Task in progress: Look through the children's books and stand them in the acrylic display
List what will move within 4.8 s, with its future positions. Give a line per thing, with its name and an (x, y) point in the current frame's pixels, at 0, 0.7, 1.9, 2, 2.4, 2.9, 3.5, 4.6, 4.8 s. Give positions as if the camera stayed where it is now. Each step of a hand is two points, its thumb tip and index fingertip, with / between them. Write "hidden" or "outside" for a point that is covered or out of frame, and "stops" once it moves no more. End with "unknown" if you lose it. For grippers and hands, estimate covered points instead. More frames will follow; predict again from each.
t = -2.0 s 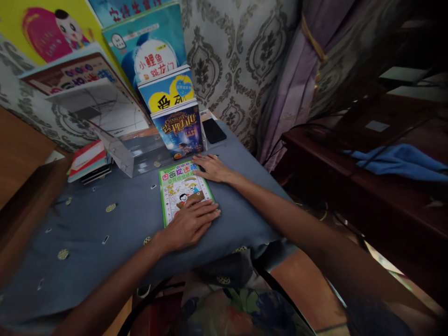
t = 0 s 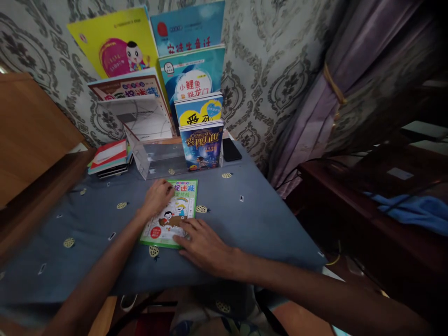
green-bordered children's picture book: (171, 212) (167, 212) (168, 213) (170, 211) (176, 203) (176, 202) (176, 203) (175, 207) (176, 207)
left hand: (174, 188)/(173, 189) (193, 194)/(189, 197) (167, 243)/(178, 215) (164, 248)/(176, 218) (182, 234)/(187, 219) (182, 235)/(187, 223) (180, 233)/(187, 224) (161, 195)/(160, 187) (159, 195)/(160, 189)
right hand: (180, 251)/(175, 240) (207, 176)/(202, 175) (194, 195)/(193, 194) (193, 193)/(192, 191) (190, 187)/(186, 182) (200, 210)/(191, 207) (204, 216)/(195, 216) (192, 217)/(187, 211) (188, 205)/(186, 198)

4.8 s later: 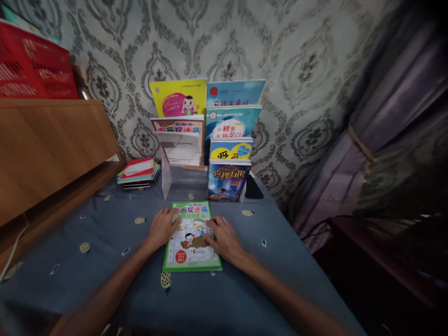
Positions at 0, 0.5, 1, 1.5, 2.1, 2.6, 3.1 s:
green-bordered children's picture book: (192, 234) (194, 239) (193, 235) (186, 214) (171, 130) (177, 130) (180, 138)
left hand: (177, 217)/(178, 211) (168, 212)/(164, 210) (175, 216)/(177, 214) (162, 215)/(169, 210) (149, 137)/(152, 131) (159, 133)/(162, 128) unknown
right hand: (205, 235)/(203, 226) (207, 233)/(202, 224) (206, 228)/(204, 219) (207, 218)/(202, 217) (194, 140)/(192, 141) (199, 136)/(196, 136) (201, 138)/(198, 127)

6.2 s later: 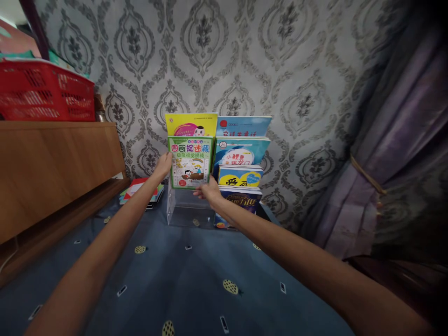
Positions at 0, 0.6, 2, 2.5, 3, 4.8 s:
left hand: (170, 153)/(174, 157) (169, 155)/(171, 155) (222, 171)/(215, 154) unknown
right hand: (198, 187)/(202, 175) (209, 187)/(211, 169) (263, 170)/(263, 161) (259, 162)/(254, 159) (257, 161)/(252, 161) (204, 166)/(199, 160)

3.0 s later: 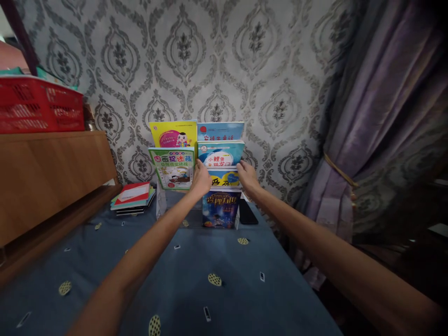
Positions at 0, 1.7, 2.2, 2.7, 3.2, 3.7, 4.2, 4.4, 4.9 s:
red children's picture book: (134, 192) (134, 192) (134, 192) (134, 192) (134, 192) (134, 196) (127, 211) (136, 255) (145, 309)
left hand: (208, 173)/(199, 156) (160, 153)/(164, 161) (161, 159)/(159, 164) (155, 165)/(156, 164) (146, 204)/(143, 194) (138, 206)/(141, 204) (131, 231)/(135, 229) (150, 260)/(147, 264) (139, 270)/(140, 252)
right hand: (236, 162)/(233, 162) (189, 169)/(184, 164) (190, 171)/(184, 166) unknown

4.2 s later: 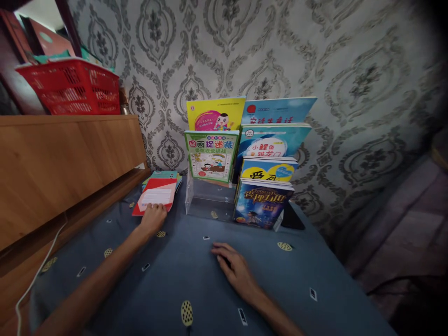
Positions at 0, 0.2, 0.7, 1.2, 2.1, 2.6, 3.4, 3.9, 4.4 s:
red children's picture book: (156, 196) (165, 239) (176, 290) (237, 294) (244, 290) (245, 290) (247, 291) (249, 291) (251, 288)
left hand: (161, 216)/(164, 215) (181, 248)/(177, 251) (169, 254)/(169, 238) (227, 252)/(232, 239) (219, 240)/(225, 238) (227, 244)/(233, 238) (246, 255)/(260, 253) (250, 280)/(278, 288) outside
right hand: (218, 257)/(209, 253) (218, 257)/(209, 253) (218, 258)/(208, 254) (237, 246)/(227, 237) (247, 252)/(242, 237) (259, 248)/(249, 239) (266, 247)/(253, 229) stops

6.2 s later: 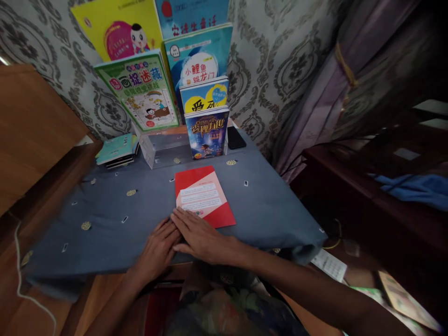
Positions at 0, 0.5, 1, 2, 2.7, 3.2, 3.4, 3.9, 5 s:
red children's picture book: (202, 197) (203, 204) (207, 233) (188, 190) stops
left hand: (178, 239)/(190, 225) (186, 251)/(192, 230) (167, 273)/(182, 256) (167, 193)/(167, 187) (171, 176)/(173, 170) (171, 177)/(173, 171) (171, 176)/(174, 171) (174, 176)/(177, 170) (191, 172)/(195, 165)
right hand: (173, 248)/(170, 216) (220, 244)/(212, 218) (250, 256)/(233, 240) (207, 192)/(205, 188) (187, 186)/(183, 182) (179, 176)/(176, 170) (191, 173)/(188, 167) (197, 172)/(192, 166) (202, 186)/(195, 177)

